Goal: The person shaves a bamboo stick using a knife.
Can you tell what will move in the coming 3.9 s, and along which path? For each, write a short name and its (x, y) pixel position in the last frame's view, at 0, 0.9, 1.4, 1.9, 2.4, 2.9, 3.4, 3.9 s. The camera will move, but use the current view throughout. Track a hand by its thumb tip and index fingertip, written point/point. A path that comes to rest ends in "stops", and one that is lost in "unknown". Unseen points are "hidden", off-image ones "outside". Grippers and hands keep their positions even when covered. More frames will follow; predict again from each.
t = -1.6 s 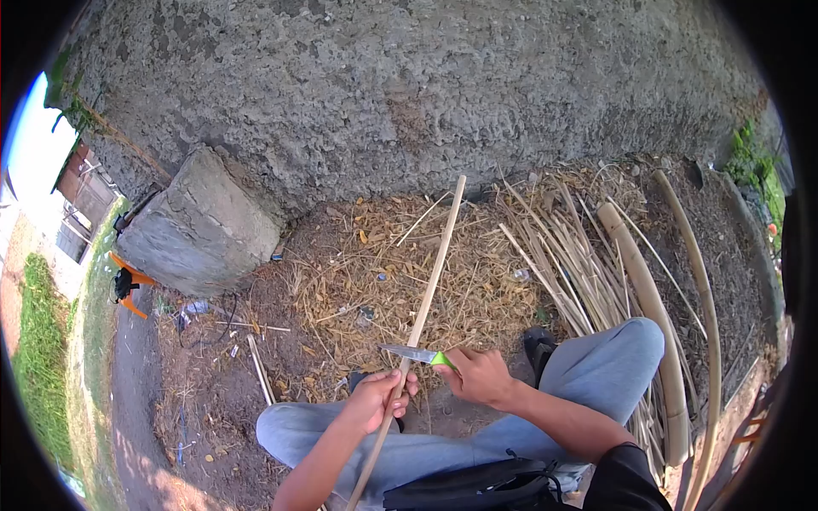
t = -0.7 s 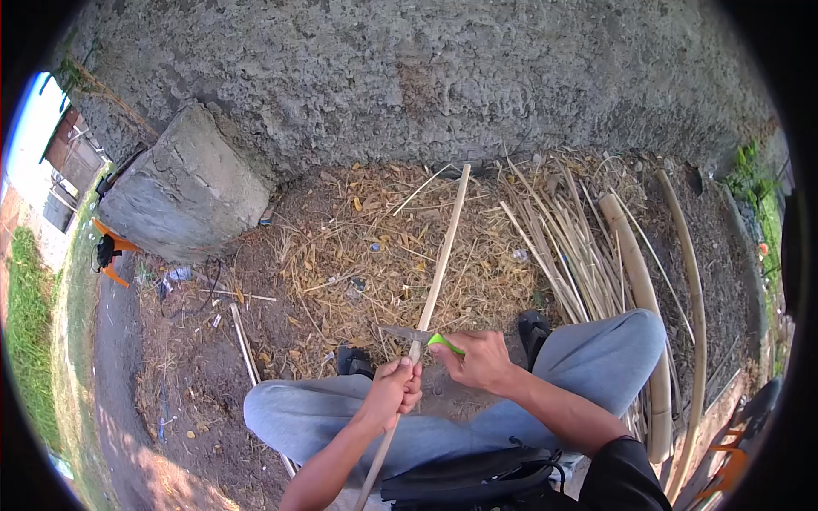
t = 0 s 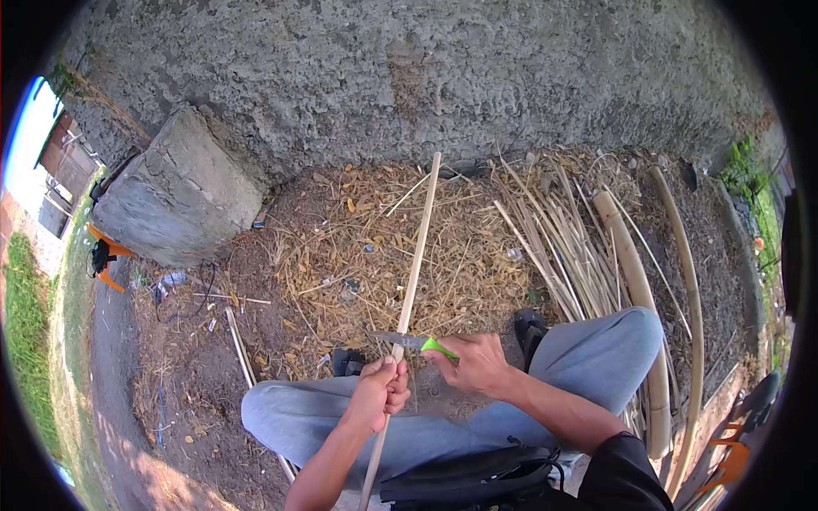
long flat bamboo strip: (403, 326) (416, 327) (414, 333) (412, 327) (408, 325) (410, 327) (418, 339) (416, 352)
knife with green handle: (424, 344) (425, 344) (442, 325) (422, 352) (420, 349) (433, 321) (464, 281) (454, 310)
left hand: (393, 355)/(401, 372) (399, 369)/(409, 389) (397, 374)/(405, 393) (397, 368)/(404, 386) (395, 363)/(402, 381) (398, 363)/(406, 381) (400, 380)/(408, 398) (393, 403)/(401, 422)
right hand: (430, 351)/(437, 346) (429, 357)/(439, 350) (442, 336)/(453, 331) (428, 357)/(441, 350) (426, 357)/(438, 351) (435, 331)/(445, 327) (458, 298)/(469, 297) (462, 313)/(473, 312)

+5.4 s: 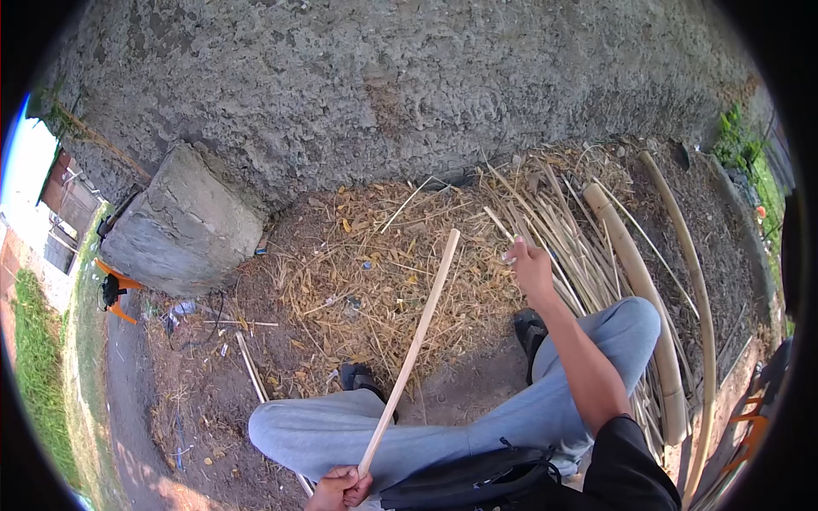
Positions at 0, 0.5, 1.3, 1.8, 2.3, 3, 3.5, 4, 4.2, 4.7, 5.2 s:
long flat bamboo strip: (404, 376) (422, 380) (426, 382) (376, 330) (391, 326) (402, 324) stops
knife with green handle: (514, 253) (511, 238) (534, 226) (469, 284) (430, 319) (415, 342) (415, 345) stops
left hand: (357, 469)/(358, 484) (371, 460)/(376, 471) (367, 451)/(371, 460) (373, 374)/(384, 372) (393, 331)/(399, 331) (399, 346)/(407, 358) (405, 348)/(410, 355) (406, 346)/(411, 341) (406, 349)/(410, 349) (409, 347)/(409, 366) (408, 349)/(406, 370)
right hand: (516, 238)/(508, 258) (495, 241)/(491, 249) (518, 234)/(518, 244) (473, 291)/(472, 281) (437, 330)/(438, 307) (420, 349)/(430, 347) (417, 355)/(425, 352) (417, 355)/(416, 343) (417, 356)/(420, 348) (417, 359)/(425, 357) (417, 361)/(427, 362)

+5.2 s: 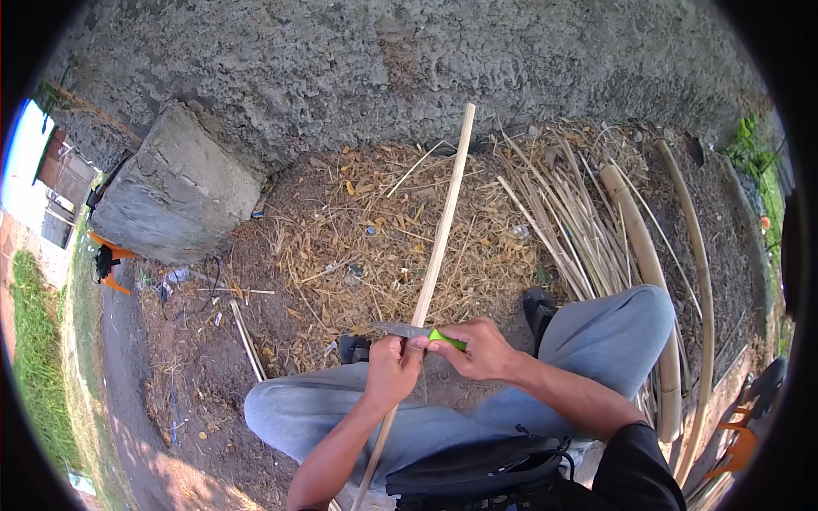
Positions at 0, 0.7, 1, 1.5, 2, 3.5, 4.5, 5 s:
knife with green handle: (431, 333) (433, 332) (432, 334) (432, 334) (431, 326) (431, 320) (456, 279) (447, 292)
left hand: (423, 333)/(418, 355) (427, 332)/(421, 352) (425, 335)/(419, 351) (426, 337)/(423, 347) (418, 328)/(427, 340) (417, 331)/(424, 340) (423, 348)/(431, 351) (422, 355)/(431, 357)
right hand: (432, 347)/(443, 348) (434, 345)/(439, 344) (433, 346)/(437, 346) (433, 347)/(441, 346) (435, 341)/(443, 338) (429, 335)/(446, 327) (457, 293)/(473, 293) (449, 302)/(463, 301)

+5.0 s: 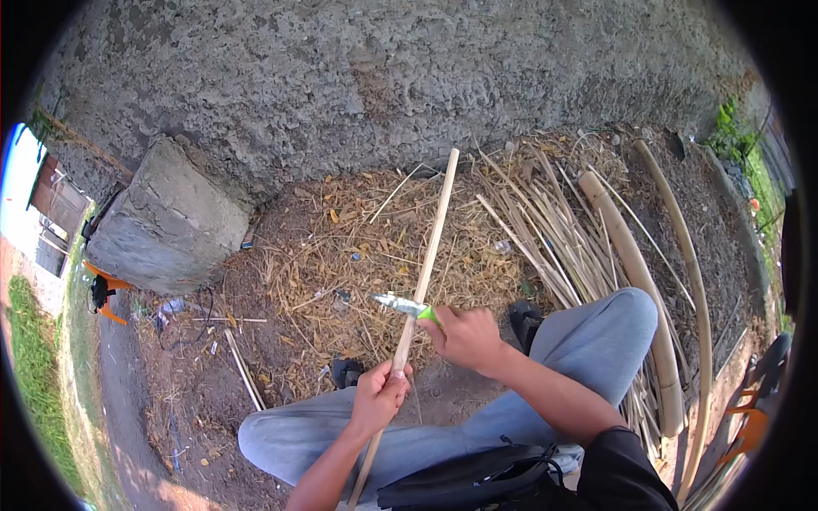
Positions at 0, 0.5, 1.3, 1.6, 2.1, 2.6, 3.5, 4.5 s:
long flat bamboo strip: (408, 330) (408, 340) (409, 336) (418, 346) (411, 345) (398, 336) (404, 326) (393, 330)
knife with green handle: (423, 312) (445, 290) (409, 352) (469, 261) (491, 236) (441, 306) (415, 350) (422, 352)
left hand: (403, 372)/(412, 373) (399, 380)/(407, 383) (399, 378)/(405, 379) (407, 383)/(414, 384) (397, 390)/(407, 393) (384, 368)/(387, 387) (393, 365)/(396, 386) (387, 357)/(396, 372)
right hand: (424, 321)/(439, 319) (443, 300)/(457, 303) (412, 362)/(429, 352) (467, 271)/(482, 277) (485, 245)/(493, 254) (435, 324)/(453, 328) (418, 356)/(431, 352) (423, 369)/(440, 354)

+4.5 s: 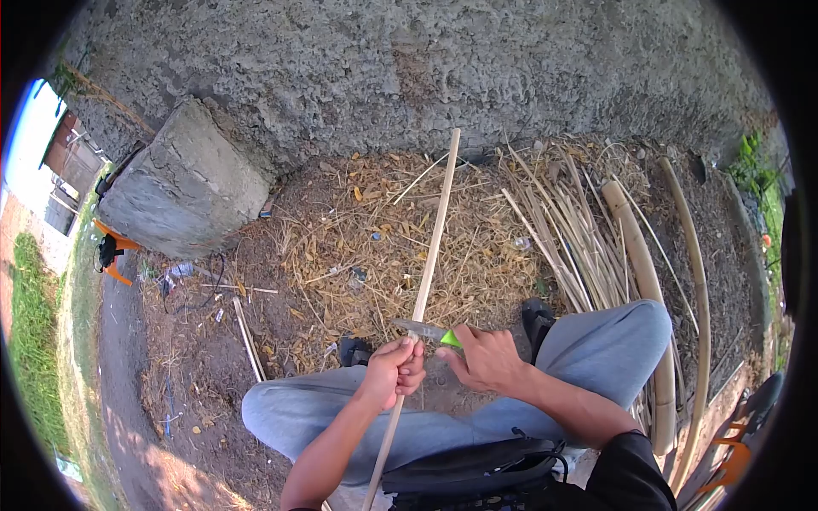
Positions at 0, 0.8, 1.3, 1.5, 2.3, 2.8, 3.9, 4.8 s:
long flat bamboo strip: (419, 310) (425, 311) (421, 309) (421, 311) (429, 319) (430, 317) (439, 332) (421, 308)
knife with green handle: (445, 336) (444, 336) (440, 333) (439, 338) (449, 315) (467, 290) (491, 269) (437, 334)
left hand: (410, 337)/(417, 354) (415, 340)/(422, 355) (413, 338)/(420, 352) (413, 337)/(420, 352) (420, 345)/(422, 363) (418, 349)/(418, 368) (422, 365)/(421, 386) (414, 347)/(427, 341)
right hand: (444, 353)/(461, 340) (446, 348)/(457, 335) (447, 350)/(453, 334) (445, 354)/(457, 346) (456, 326)/(471, 329) (468, 303)/(487, 305) (490, 283)/(508, 284) (444, 334)/(462, 332)

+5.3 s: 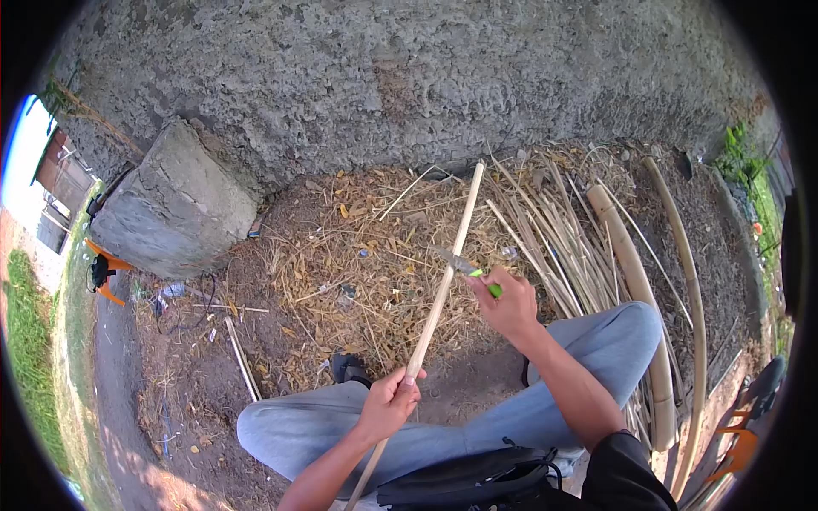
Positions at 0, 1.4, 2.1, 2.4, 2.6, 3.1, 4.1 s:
long flat bamboo strip: (426, 335) (436, 377) (424, 369) (415, 343) (417, 332) stops
knife with green handle: (473, 271) (526, 230) (458, 317) (448, 318) (442, 331) (439, 319) (444, 316)
left hand: (413, 378)/(425, 376) (399, 447)/(409, 442) (406, 412)/(418, 414) (404, 374)/(416, 380) (409, 353)/(420, 361) (406, 359)/(417, 369) (409, 369)/(419, 377)
right hand: (468, 289)/(483, 294) (519, 236)/(533, 251) (460, 326)/(479, 330) (448, 333)/(465, 331) (449, 337)/(467, 337) (438, 333)/(457, 334) (445, 332)/(464, 333)

